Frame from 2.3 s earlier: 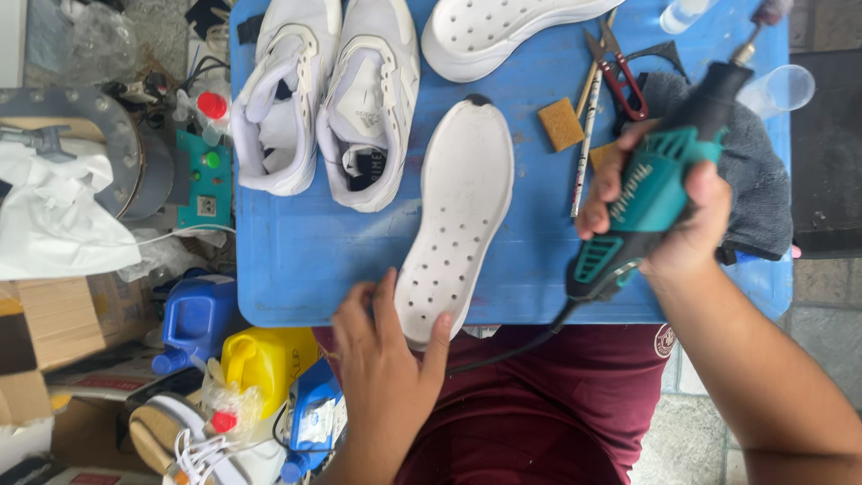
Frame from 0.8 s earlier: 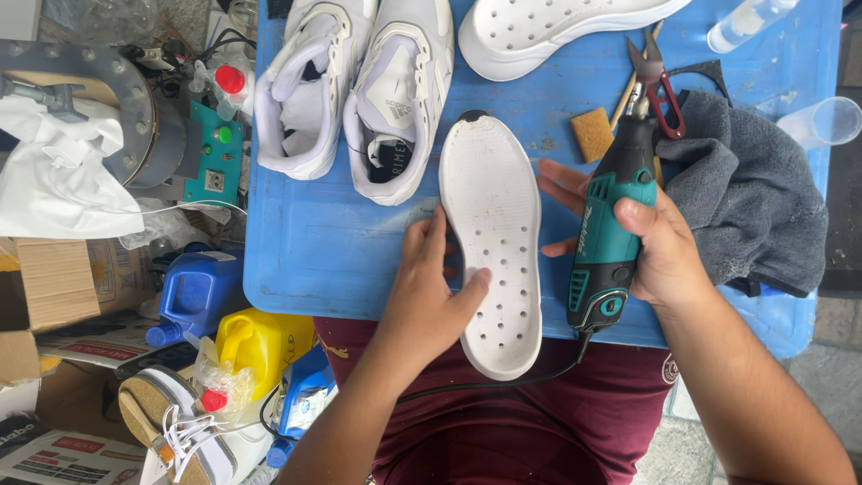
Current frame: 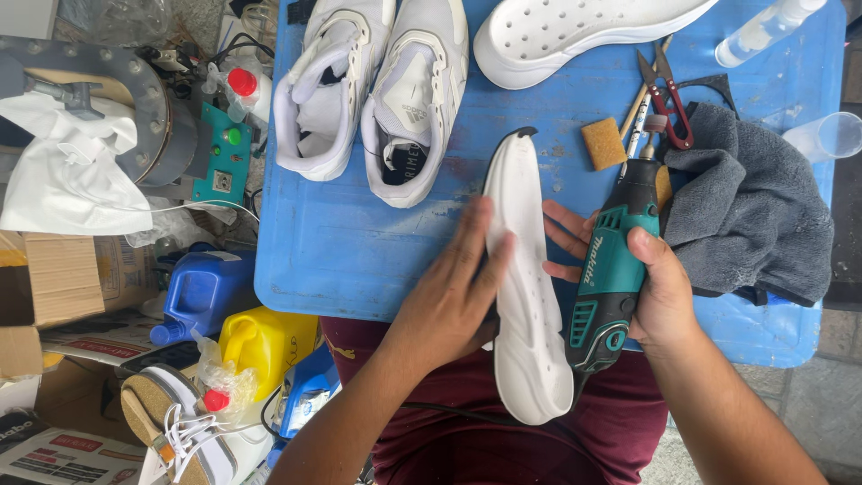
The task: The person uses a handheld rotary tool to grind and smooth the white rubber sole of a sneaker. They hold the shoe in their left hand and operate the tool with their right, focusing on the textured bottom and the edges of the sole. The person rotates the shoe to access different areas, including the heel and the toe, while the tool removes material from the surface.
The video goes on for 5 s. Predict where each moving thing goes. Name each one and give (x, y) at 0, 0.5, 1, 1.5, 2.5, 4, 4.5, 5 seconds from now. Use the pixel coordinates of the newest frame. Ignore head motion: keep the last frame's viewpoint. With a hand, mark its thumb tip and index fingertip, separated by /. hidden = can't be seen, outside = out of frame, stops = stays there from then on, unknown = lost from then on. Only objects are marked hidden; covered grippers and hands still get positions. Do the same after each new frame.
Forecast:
white sneaker sole with black tread: (524, 276) (508, 307) (391, 215) (577, 103) (572, 138) (587, 151) stops
teal Makita rotary tool: (613, 263) (604, 276) (649, 261) (649, 258) (613, 255) (617, 270) stops
left hand: (490, 289)/(513, 230) (513, 328)/(494, 326) (401, 253)/(404, 186) (490, 182)/(525, 112) (482, 220)/(536, 115) (497, 231)/(534, 108) stops
right hand: (642, 232)/(583, 223) (634, 240)/(569, 241) (654, 258)/(629, 222) (607, 289)/(628, 220) (583, 286)/(607, 214) (587, 290)/(612, 238) (592, 281)/(625, 243) (589, 284)/(624, 242)

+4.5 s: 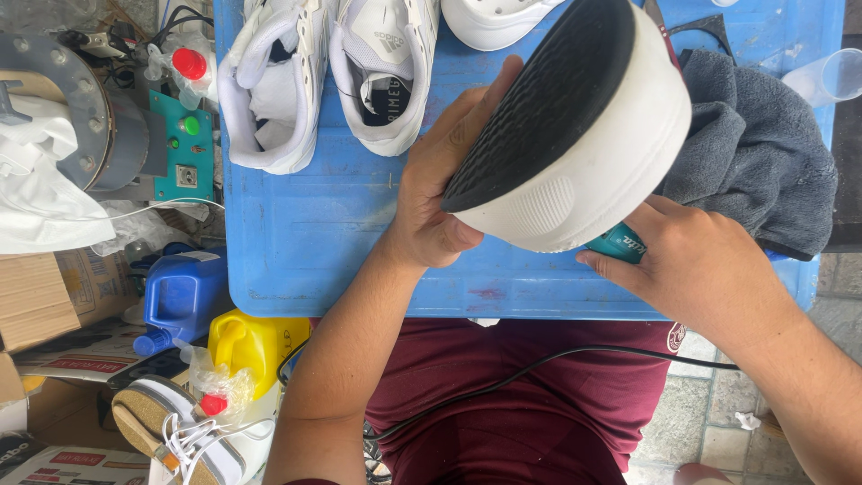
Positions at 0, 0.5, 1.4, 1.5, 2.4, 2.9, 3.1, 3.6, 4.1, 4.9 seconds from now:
white sneaker sole with black tread: (571, 135) (574, 135) (567, 122) (571, 132) (549, 148) (552, 145) (548, 149) (552, 149) (550, 146) (540, 137)
left hand: (475, 237)/(507, 82) (475, 239)/(511, 83) (468, 230)/(512, 91) (475, 236)/(510, 81) (451, 240)/(506, 90) (465, 242)/(510, 89) (458, 240)/(506, 90) (467, 241)/(509, 96) (463, 237)/(504, 97) (443, 239)/(519, 114)
right hand: (584, 262)/(616, 219) (581, 266)/(615, 218) (580, 271)/(603, 203) (581, 270)/(607, 211) (583, 267)/(607, 207) (585, 271)/(609, 213) (581, 268)/(610, 211) (582, 268)/(607, 212) (581, 266)/(605, 209) (590, 261)/(606, 186)

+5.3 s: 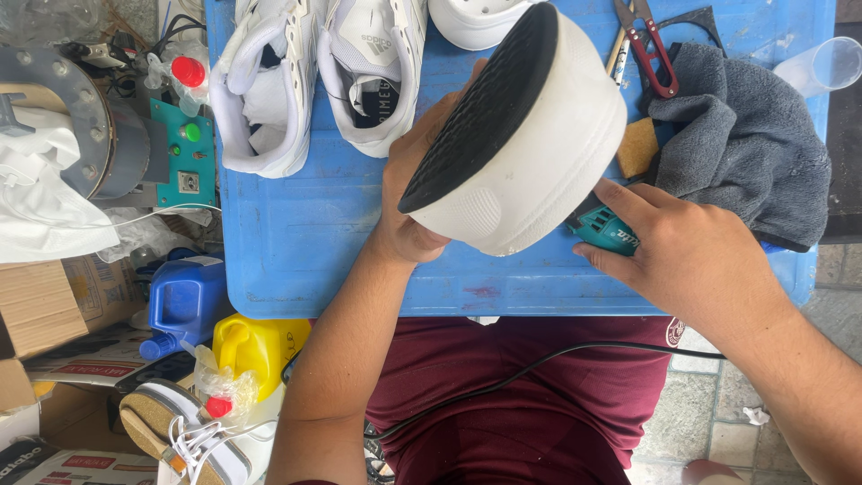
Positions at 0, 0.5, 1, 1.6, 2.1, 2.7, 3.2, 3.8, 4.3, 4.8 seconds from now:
white sneaker sole with black tread: (519, 135) (518, 137) (549, 161) (546, 158) (539, 151) (530, 150) stops
teal Makita rotary tool: (609, 230) (605, 237) (621, 244) (614, 245) (618, 236) (610, 232) (602, 235) stops
left hand: (423, 235)/(505, 118) (423, 235)/(505, 114) (469, 243)/(502, 95) (463, 251)/(504, 92) (460, 242)/(498, 99) (446, 245)/(496, 90) (439, 242)/(503, 114) (438, 246)/(498, 101) (445, 244)/(496, 94) (443, 245)/(499, 102)
right hand: (582, 259)/(600, 185) (582, 265)/(602, 189) (597, 262)/(630, 217) (588, 265)/(626, 222) (586, 255)/(624, 212) (591, 257)/(611, 197) (581, 265)/(599, 187) (582, 264)/(604, 200) (579, 268)/(597, 202) (585, 265)/(603, 196)

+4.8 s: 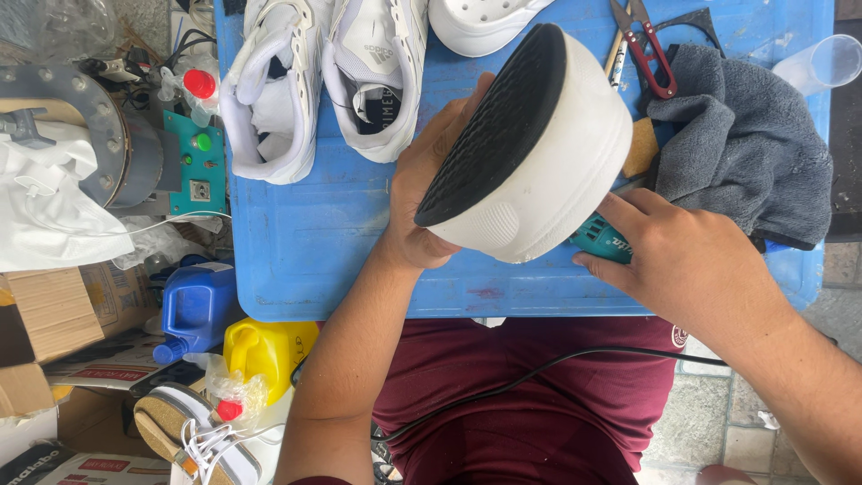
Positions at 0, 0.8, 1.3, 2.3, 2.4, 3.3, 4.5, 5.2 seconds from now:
white sneaker sole with black tread: (528, 148) (530, 139) (531, 140) (526, 139) (523, 138) (432, 254) (420, 249) (420, 251)
teal Makita rotary tool: (601, 238) (597, 241) (603, 238) (601, 241) (604, 238) (632, 245) (618, 222) (606, 243)
left hand: (442, 247)/(497, 106) (448, 242)/(500, 110) (450, 244)/(499, 110) (437, 241)/(504, 115) (436, 238)/(504, 120) (443, 287)/(358, 208) (419, 282)/(377, 243) (421, 285)/(378, 244)
right hand: (587, 266)/(604, 198) (580, 267)/(598, 202) (584, 262)/(610, 203) (588, 272)/(604, 201) (586, 268)/(604, 197) (602, 277)/(610, 205) (598, 253)/(611, 180) (588, 269)/(597, 200)

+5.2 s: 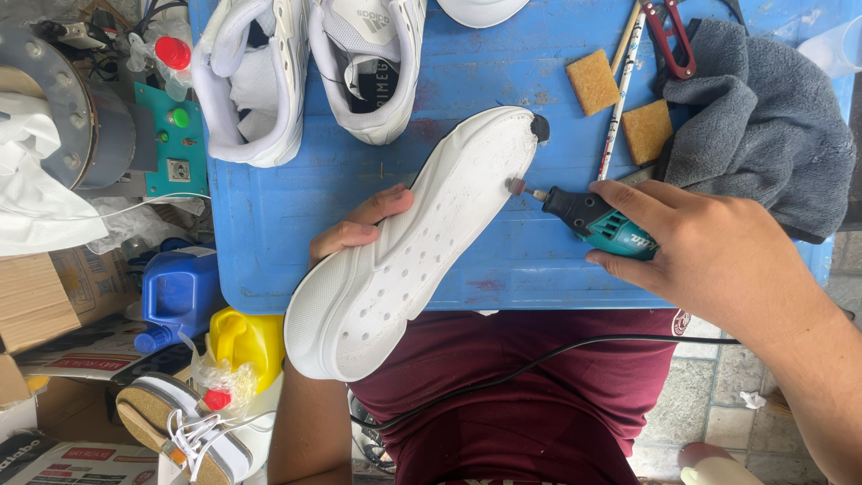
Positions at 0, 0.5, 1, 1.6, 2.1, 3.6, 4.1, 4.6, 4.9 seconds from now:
white sneaker sole with black tread: (420, 242) (422, 244) (423, 246) (422, 245) (409, 235) (452, 217) stops
teal Makita rotary tool: (617, 233) (613, 241) (615, 239) (602, 246) (672, 223) (624, 220) (615, 227) (607, 238) (593, 263)
left hand: (421, 279)/(375, 236) (408, 270)/(376, 239) (381, 249)/(388, 221) (374, 247)/(399, 208) (373, 325)/(391, 222) (374, 332)/(389, 235) (375, 333)/(389, 237) (383, 338)/(398, 240) (386, 336)/(398, 240)
right hand: (597, 260)/(609, 186) (594, 270)/(608, 193) (590, 267)/(608, 193) (581, 279)/(597, 201) (636, 264)/(642, 186) (602, 251)/(607, 165) (594, 259)/(598, 177) (583, 270)/(588, 190) (568, 295)/(564, 210)

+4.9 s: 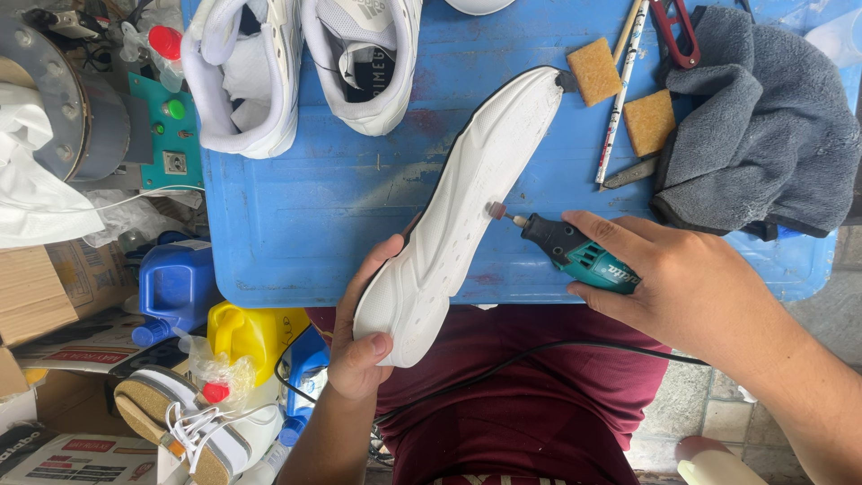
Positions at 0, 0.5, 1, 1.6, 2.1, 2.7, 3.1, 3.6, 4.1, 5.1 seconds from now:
white sneaker sole with black tread: (455, 216) (456, 207) (514, 186) (509, 171) (505, 171) (503, 172) (499, 172) (498, 161) (495, 131) (498, 139)
teal Makita rotary tool: (597, 264) (608, 272) (659, 237) (655, 227) (639, 245) (625, 268) (614, 285) (619, 282) (625, 247) (616, 257)
left hand: (385, 338)/(398, 239) (389, 324)/(399, 216) (446, 331)/(454, 207) (448, 295)/(449, 199) (445, 293)/(446, 202) (445, 290)/(447, 199) (447, 290)/(448, 199) (450, 286)/(449, 192) (459, 255)/(454, 144) (464, 258)/(459, 149)
right hand: (571, 296)/(568, 209) (585, 311)/(571, 225) (624, 279)/(615, 183) (624, 263)/(613, 169) (613, 282)/(595, 193) (608, 299)/(583, 216) (598, 320)/(568, 238) (608, 313)/(582, 234) (613, 277)/(587, 197) (608, 284)/(581, 210)

